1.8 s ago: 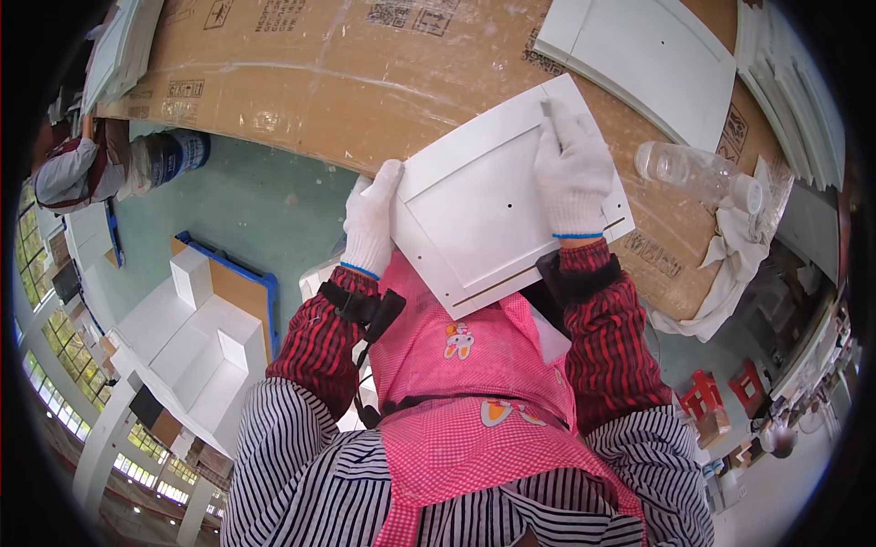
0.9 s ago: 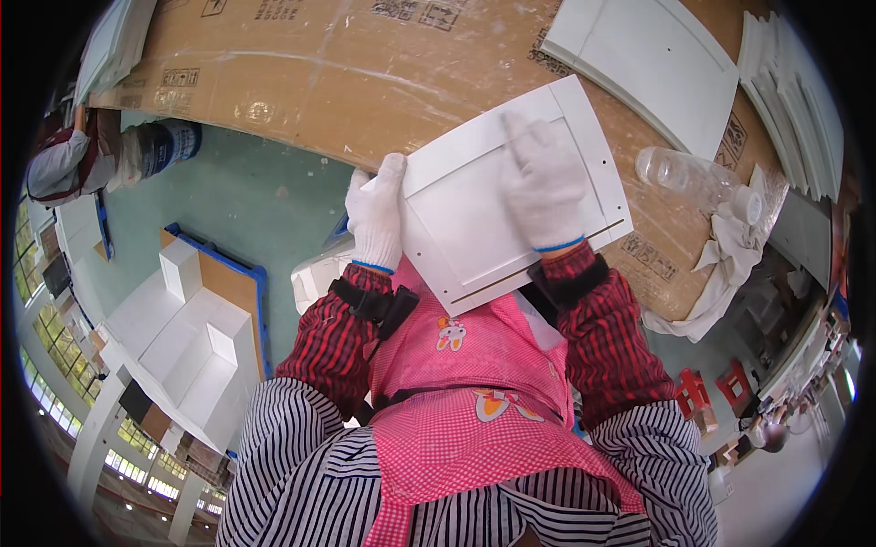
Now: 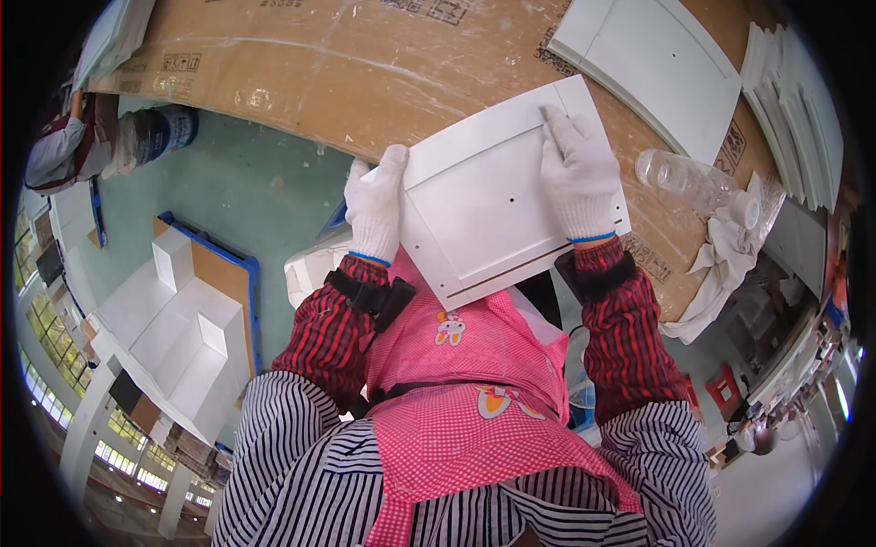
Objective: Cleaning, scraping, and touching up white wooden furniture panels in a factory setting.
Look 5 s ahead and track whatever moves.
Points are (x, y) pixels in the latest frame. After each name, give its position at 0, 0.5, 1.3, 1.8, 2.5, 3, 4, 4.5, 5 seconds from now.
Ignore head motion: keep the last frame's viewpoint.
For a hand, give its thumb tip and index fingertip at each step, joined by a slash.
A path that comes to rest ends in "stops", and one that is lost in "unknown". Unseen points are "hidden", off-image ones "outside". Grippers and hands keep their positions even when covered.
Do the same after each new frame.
small metal scraper blade: (545, 118) (530, 129) (544, 114) (472, 161) (472, 161) (479, 159) hidden hidden (545, 170)
clear plastic bottle with white cap: (698, 185) (698, 185) (698, 185) (698, 185) (698, 185) (698, 185) (698, 185) (629, 189) (355, 206)
left hand: (398, 148)/(389, 159) (398, 149)/(389, 159) (406, 143)/(393, 156) (410, 143)/(387, 156) (408, 141)/(387, 153) (407, 144)/(388, 154) (605, 201)/(557, 84) (622, 220)/(625, 148) (365, 238)/(335, 197)
right hand: (549, 137)/(546, 112) (548, 147)/(541, 118) (521, 148)/(518, 112) (484, 171)/(476, 145) (479, 176)/(474, 148) (490, 171)/(484, 143) (552, 185)/(555, 155) (545, 189)/(550, 159) (545, 186)/(550, 157)

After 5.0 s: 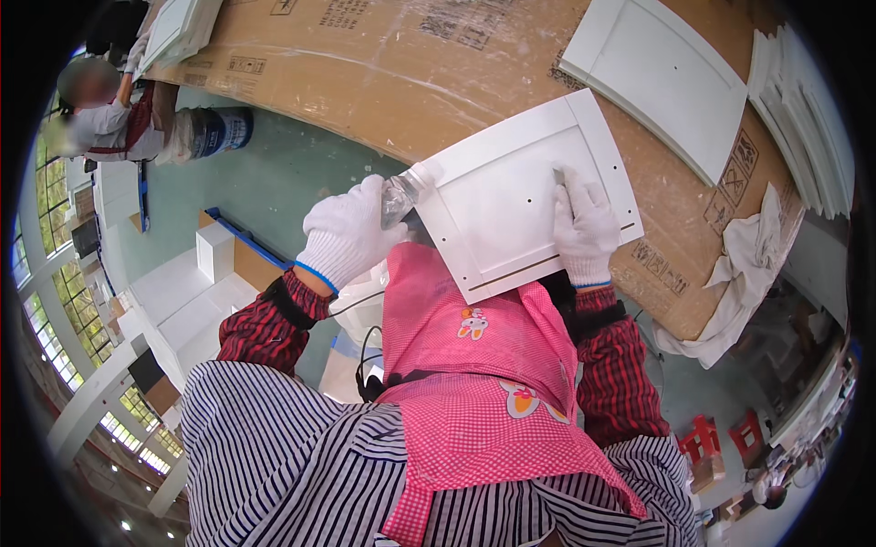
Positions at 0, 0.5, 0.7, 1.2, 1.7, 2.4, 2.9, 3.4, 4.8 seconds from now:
small metal scraper blade: (560, 179) (559, 181) (557, 180) (555, 179) (563, 162) (550, 129) (518, 149) (518, 153) (456, 159)
clear plastic bottle with white cap: (389, 200) (415, 183) (431, 173) (425, 167) (344, 56) (359, 71) stops
left hand: (396, 230)/(373, 193) (418, 205)/(392, 179) (444, 195)/(410, 168) (436, 191)/(403, 165) (383, 62)/(344, 39) (469, 238)/(471, 234) (477, 237)/(479, 231) stops
right hand: (560, 193)/(565, 166) (558, 193)/(564, 168) (557, 194)/(562, 168) (555, 194)/(561, 168) (565, 179)/(568, 153) (554, 149)/(551, 122) (528, 162)/(523, 134) (513, 182)/(509, 150) (473, 172)/(465, 144)

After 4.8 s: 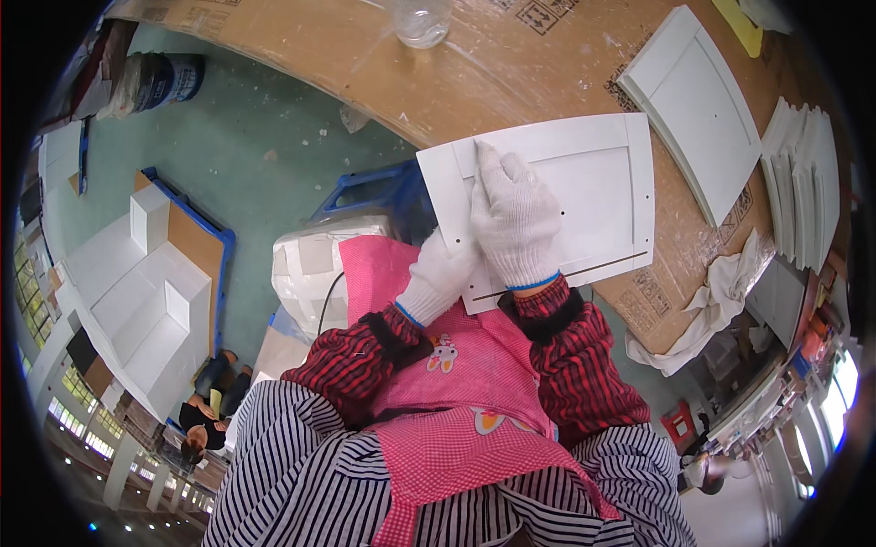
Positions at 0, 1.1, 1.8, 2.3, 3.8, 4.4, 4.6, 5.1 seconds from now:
small metal scraper blade: (479, 153) (475, 153) (473, 154) (585, 139) (527, 163) (578, 176) (683, 246) (667, 209)
left hand: (481, 239)/(475, 231) (471, 235)/(464, 223) (466, 231)/(467, 223) (486, 241)/(480, 231) (479, 240)/(474, 230) (475, 236)/(468, 226) (464, 232)/(458, 225) (465, 223)/(457, 210)
right hand: (496, 172)/(495, 138) (479, 181)/(477, 144) (477, 177)/(480, 149) (572, 159)/(577, 130) (532, 185)/(532, 157) (579, 193)/(586, 165) (699, 245)/(710, 230) (735, 294)/(740, 290)

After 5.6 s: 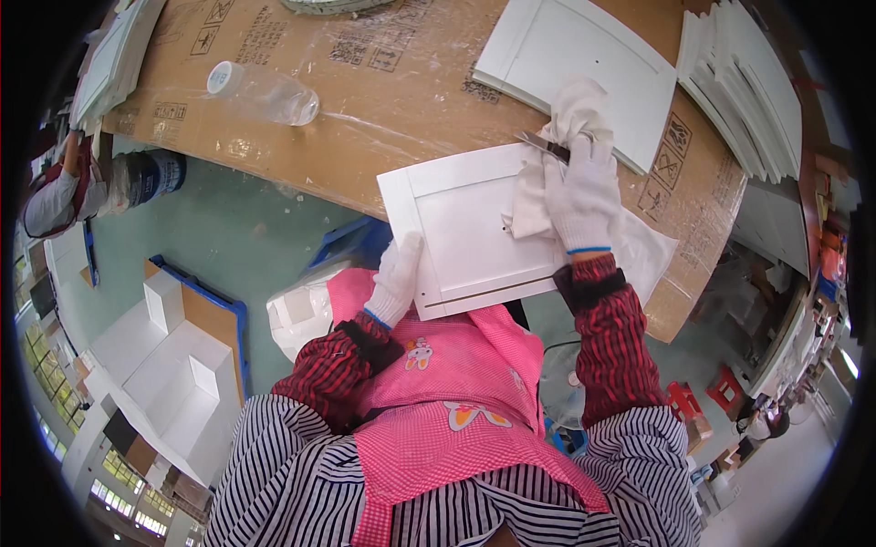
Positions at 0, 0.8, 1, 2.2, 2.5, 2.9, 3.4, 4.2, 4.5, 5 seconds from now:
small metal scraper blade: (545, 145) (544, 141) (443, 160) (395, 222) (472, 310) (553, 211) (483, 302) (414, 269) (488, 171) (504, 294)
white cleaning cloth: (582, 185) (534, 163) (505, 184) (455, 246) (483, 285) (587, 233) (519, 266) (447, 264) (489, 250) (551, 292)
left hand: (411, 236)/(423, 235) (422, 236)/(436, 228) (427, 238)/(437, 229) (409, 242)/(414, 231) (422, 239)/(437, 236) (398, 209)/(434, 210) (389, 212)/(426, 222) (400, 212)/(440, 217) (400, 212)/(422, 208) (403, 212)/(429, 208)
right hand: (558, 158)/(578, 144) (535, 149)/(551, 138) (453, 169)/(468, 157) (418, 230)/(423, 208) (493, 302)/(491, 277) (562, 229)/(565, 207) (492, 296)/(502, 279) (419, 279)/(432, 263) (502, 182)/(516, 164) (506, 302)/(519, 289)

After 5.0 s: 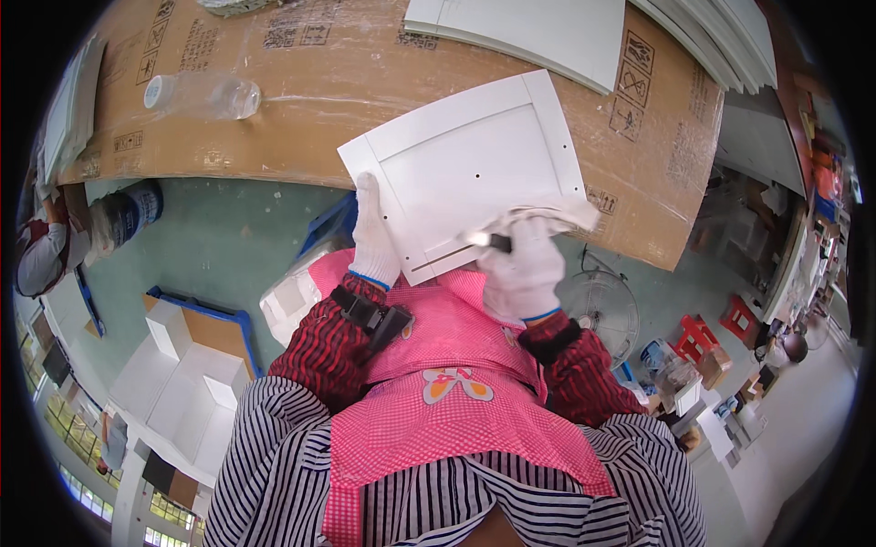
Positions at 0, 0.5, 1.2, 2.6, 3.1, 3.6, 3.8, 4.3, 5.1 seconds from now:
white wooden door panel: (471, 172) (475, 168) (401, 139) (449, 54) (456, 82) (416, 129) (423, 131) (454, 79) (479, 65)
small metal scraper blade: (489, 241) (591, 160) (530, 168) (653, 147) (652, 191) (635, 112) (621, 72) outside outside
white cleaning cloth: (537, 230) (564, 179) (473, 133) (587, 163) (582, 173) stops
left hand: (367, 174)/(397, 168) (375, 174)/(398, 166) (307, 163)/(313, 134) (275, 74)/(316, 49) (304, 99)/(337, 75) (282, 154)/(314, 129) (296, 149)/(329, 128) (339, 99)/(373, 101) (420, 88)/(429, 100)
right hand: (492, 249)/(503, 233) (585, 169)/(596, 165) (495, 188)/(502, 172) (648, 152)/(654, 131) (636, 179)/(639, 170) (672, 196)/(677, 185) (669, 186)/(671, 174) outside outside

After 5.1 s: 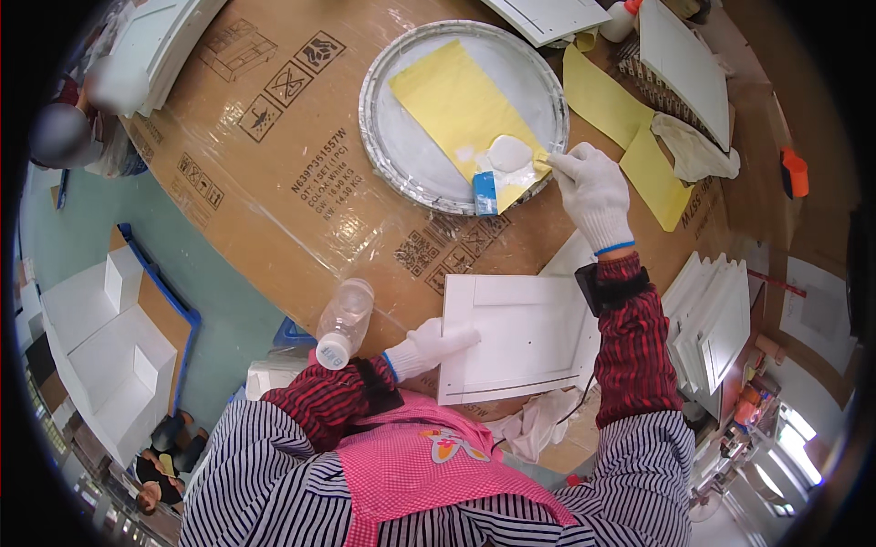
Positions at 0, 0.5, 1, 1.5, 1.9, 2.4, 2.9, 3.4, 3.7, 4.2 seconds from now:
white wooden door panel: (520, 336) (521, 337) (522, 335) (520, 340) (514, 326) (516, 326) (514, 325) stops
small metal scraper blade: (546, 163) (541, 172) (539, 176) (558, 192) (550, 335) (478, 396) (471, 391) stops
left hand: (473, 337)/(471, 333) (470, 339)/(472, 336) (470, 339)/(471, 336) (466, 342)/(468, 339) (448, 300)/(468, 300) (454, 319)/(458, 315) (453, 318)/(454, 316) (450, 319)/(452, 315) (448, 318)/(450, 313) (446, 316)/(445, 311)
right hand: (558, 169)/(553, 163) (554, 174)/(548, 167) (556, 181)/(546, 176) (568, 201)/(565, 194) (558, 343)/(545, 335) (482, 407)/(487, 388) (473, 402)/(480, 387) stops

